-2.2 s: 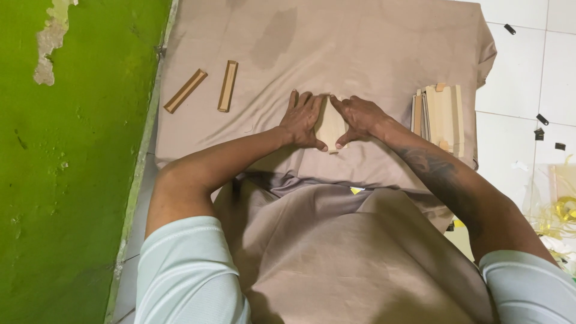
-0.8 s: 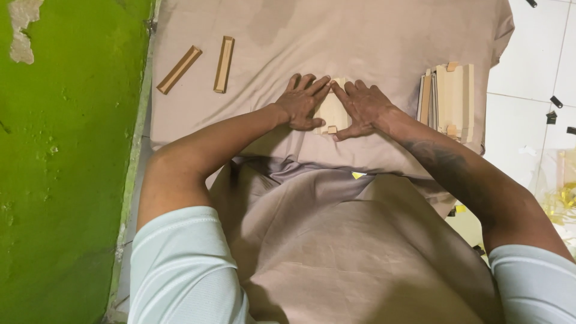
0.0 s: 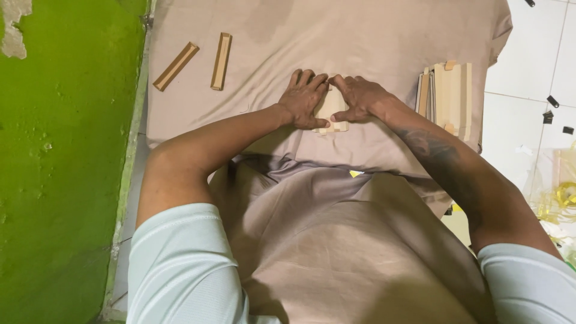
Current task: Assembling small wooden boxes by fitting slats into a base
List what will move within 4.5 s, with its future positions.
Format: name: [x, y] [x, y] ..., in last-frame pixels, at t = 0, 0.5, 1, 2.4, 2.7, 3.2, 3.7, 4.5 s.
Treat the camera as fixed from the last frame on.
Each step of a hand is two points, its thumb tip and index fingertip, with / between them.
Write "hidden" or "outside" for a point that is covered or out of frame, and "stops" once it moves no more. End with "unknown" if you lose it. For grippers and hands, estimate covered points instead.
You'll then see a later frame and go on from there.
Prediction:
tan foldable cardboard box blank: [332, 104] [324, 108] [323, 96] [324, 101] [323, 102] [326, 101] [329, 98] [332, 92]
left hand: [329, 125]/[326, 86] [312, 94]/[310, 86] [301, 94]/[297, 88] [298, 107]/[320, 92] [300, 102]/[306, 95] [295, 109]/[299, 99] [303, 100]/[309, 84] [309, 102]/[301, 99]
right hand: [331, 119]/[333, 83] [343, 131]/[327, 78] [344, 108]/[348, 102] [351, 112]/[331, 94] [350, 111]/[331, 95] [349, 108]/[348, 98] [346, 98]/[347, 83] [347, 106]/[350, 104]

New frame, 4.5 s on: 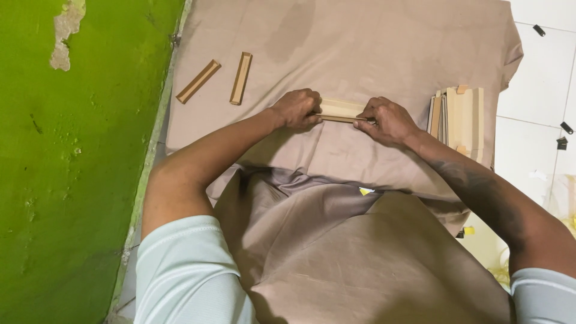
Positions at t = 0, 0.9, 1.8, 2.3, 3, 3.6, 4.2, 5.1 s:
tan foldable cardboard box blank: [342, 111] [342, 110] [341, 103] [338, 104] [338, 103] [341, 103] [339, 107] [327, 109]
left hand: [320, 119]/[312, 116] [327, 115]/[317, 95] [321, 113]/[317, 113] [324, 111]/[317, 107] [319, 107]/[317, 103] [323, 126]/[325, 120] [331, 128]/[322, 115] [314, 115]/[310, 111]
right hand: [357, 124]/[360, 123] [352, 122]/[364, 106] [356, 117]/[359, 118] [345, 118]/[361, 111] [357, 116]/[353, 108] [351, 129]/[344, 117] [356, 109]/[349, 96] [342, 128]/[338, 109]

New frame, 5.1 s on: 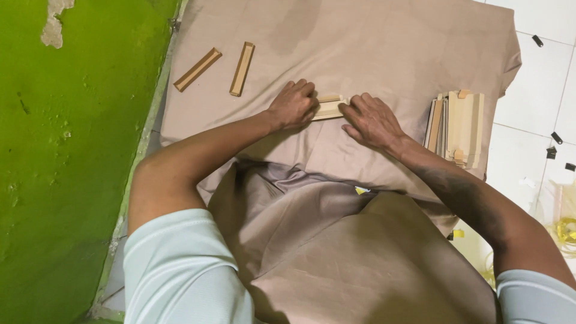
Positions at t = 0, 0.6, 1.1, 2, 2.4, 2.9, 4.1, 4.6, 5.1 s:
left hand: [315, 112]/[311, 108] [314, 109]/[313, 110] [317, 108]/[314, 106] [315, 104]/[318, 99] [317, 112]/[316, 104] [318, 108]/[315, 107] [315, 118]/[314, 115] [315, 113]/[322, 97] [320, 120]/[317, 102]
right hand: [343, 127]/[340, 108] [345, 115]/[348, 117] [340, 116]/[341, 110] [350, 112]/[352, 109] [337, 116]/[340, 108] [346, 109]/[346, 107] [342, 122]/[345, 120] [342, 134]/[338, 118] [334, 148]/[329, 130]

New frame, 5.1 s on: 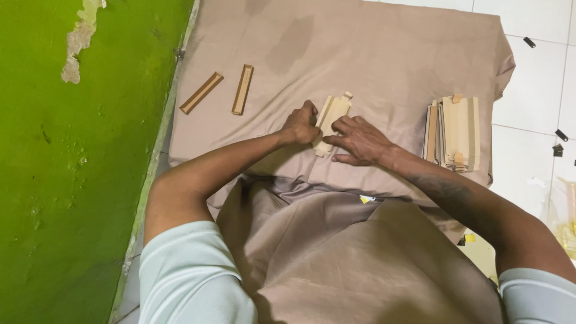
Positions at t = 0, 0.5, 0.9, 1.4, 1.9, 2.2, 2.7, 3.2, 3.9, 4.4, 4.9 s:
tan foldable cardboard box blank: [332, 123] [340, 125] [340, 134] [344, 143] [343, 132] [340, 137] [343, 133] [341, 132] stops
left hand: [319, 133]/[314, 116] [323, 151]/[330, 136] [333, 141]/[329, 139] [340, 132]/[349, 121] [339, 129]/[339, 128] [339, 131]/[337, 129] [343, 132]/[336, 134] [345, 137]/[336, 134] [343, 136]/[344, 127] [342, 138]/[346, 133] [343, 140]/[343, 137]
right hand: [334, 159]/[328, 142] [356, 146]/[353, 132] [357, 139]/[349, 135] [355, 148]/[341, 129] [365, 141]/[358, 137] [350, 150]/[350, 143] [357, 141]/[360, 134] [359, 145]/[363, 142] [366, 142]/[365, 137] [361, 140]/[369, 127] [357, 149]/[356, 132]

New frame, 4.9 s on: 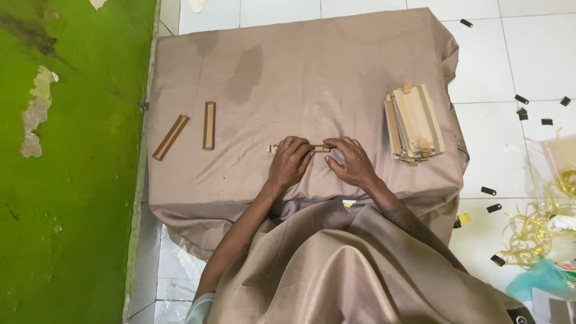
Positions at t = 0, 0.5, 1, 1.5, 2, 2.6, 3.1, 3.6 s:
tan foldable cardboard box blank: [308, 148] [312, 151] [311, 136] [311, 141] [316, 150] [316, 151] stops
left hand: [314, 153]/[314, 150] [317, 156]/[317, 152] [323, 161]/[314, 144] [302, 156]/[312, 142] [312, 156]/[311, 148] [317, 155]/[314, 146] stops
right hand: [328, 158]/[323, 142] [325, 158]/[317, 150] [331, 160]/[321, 153] [334, 146]/[338, 124] [336, 149]/[334, 145] [334, 154]/[331, 151] [329, 159]/[324, 152] [326, 158]/[332, 155]

